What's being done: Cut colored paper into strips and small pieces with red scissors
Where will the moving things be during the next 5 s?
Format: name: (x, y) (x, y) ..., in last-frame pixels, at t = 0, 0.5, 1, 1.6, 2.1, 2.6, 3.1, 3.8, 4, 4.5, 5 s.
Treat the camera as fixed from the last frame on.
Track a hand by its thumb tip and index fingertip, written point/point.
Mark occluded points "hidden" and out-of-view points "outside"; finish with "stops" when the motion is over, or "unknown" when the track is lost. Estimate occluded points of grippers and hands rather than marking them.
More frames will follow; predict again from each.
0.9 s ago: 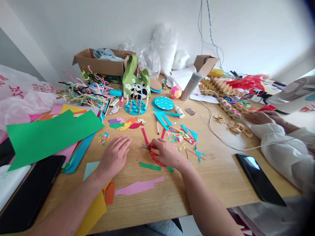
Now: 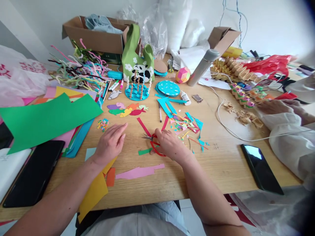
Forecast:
red scissors: (154, 143) (152, 163) (143, 183) (142, 176) (148, 159) (148, 141) (145, 142) (144, 140) (143, 138) (158, 134) (169, 128)
long red paper strip: (144, 127) (144, 127) (144, 127) (144, 127) (144, 127) (144, 127) (144, 127) (144, 127) (135, 130) (145, 122) (150, 119)
pink paper strip: (139, 172) (139, 172) (129, 174) (131, 164) (142, 164) stops
yellow paper piece: (95, 193) (95, 193) (95, 193) (99, 179) (99, 171) (90, 158) stops
left hand: (124, 135)/(130, 124) (122, 134)/(127, 123) (103, 127)/(107, 112) (110, 181)/(112, 154) (106, 168)/(109, 147) (122, 124)/(126, 115) (125, 128)/(131, 119) (127, 130)/(133, 122) (129, 131)/(135, 124) (158, 125)/(157, 133) (157, 120)/(157, 124)
right hand: (151, 151)/(156, 139) (152, 161)/(150, 157) (145, 179)/(143, 181) (144, 172)/(143, 177) (147, 154)/(146, 153) (150, 138)/(148, 137) (148, 140)/(146, 139) (148, 138)/(146, 138) (146, 137)/(145, 137) (157, 128)/(160, 127) (158, 125)/(166, 125)

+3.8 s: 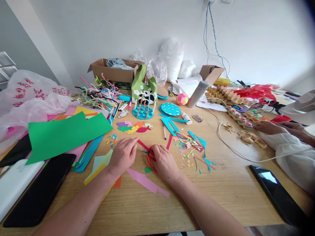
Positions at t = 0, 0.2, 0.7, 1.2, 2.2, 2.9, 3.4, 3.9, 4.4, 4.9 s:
red scissors: (150, 157) (149, 155) (165, 150) (174, 145) (167, 153) stops
long red paper strip: (143, 144) (143, 145) (153, 137) (158, 135) (151, 134) stops
left hand: (135, 145)/(141, 139) (136, 147)/(142, 140) (164, 141)/(163, 149) (163, 137)/(163, 141) (159, 139)/(159, 141) stops
right hand: (154, 155)/(152, 154) (152, 154)/(151, 154) (163, 145)/(166, 144) (164, 141)/(172, 143) (156, 151)/(162, 153) stops

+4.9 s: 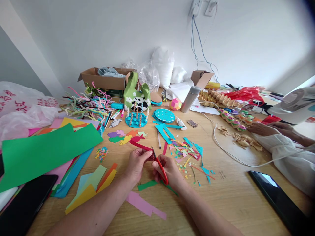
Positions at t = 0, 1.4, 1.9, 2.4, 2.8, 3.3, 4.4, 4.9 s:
long red paper strip: (141, 146) (146, 145) (147, 145) (146, 145) (147, 146) (147, 144) (151, 145) (152, 145)

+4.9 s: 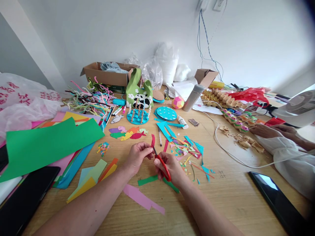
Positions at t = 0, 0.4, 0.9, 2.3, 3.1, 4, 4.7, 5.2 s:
long red paper strip: (153, 142) (154, 141) (155, 143) (157, 144) (160, 147) (163, 148) (163, 150) (165, 153)

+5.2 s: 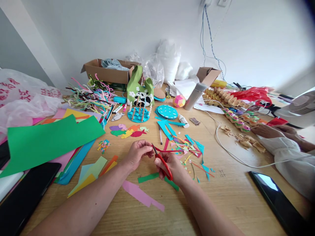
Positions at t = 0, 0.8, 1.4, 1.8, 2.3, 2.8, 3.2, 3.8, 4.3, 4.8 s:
long red paper strip: (165, 151) (165, 151) (165, 152) (161, 153) (159, 154) (158, 153) stops

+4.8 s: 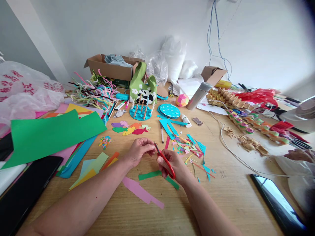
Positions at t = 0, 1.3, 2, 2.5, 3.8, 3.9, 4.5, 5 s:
red scissors: (165, 161) (165, 161) (167, 159) (169, 157) (166, 163) (167, 160) (178, 153) (176, 155)
long red paper strip: (158, 150) (160, 147) (157, 147) (161, 143) (159, 148) (159, 144) (165, 150) (159, 139)
left hand: (156, 147)/(154, 147) (156, 146)/(154, 147) (156, 145)/(155, 147) (155, 144)/(154, 147) (158, 148)/(159, 147) (156, 143)/(157, 143) (163, 148)/(166, 154) (163, 150)/(162, 149)
right hand: (154, 160)/(161, 161) (154, 160)/(161, 162) (155, 154)/(163, 158) (156, 152)/(164, 157) (153, 161)/(161, 163) (155, 158)/(162, 161) (168, 145)/(170, 150) (167, 146)/(172, 151)

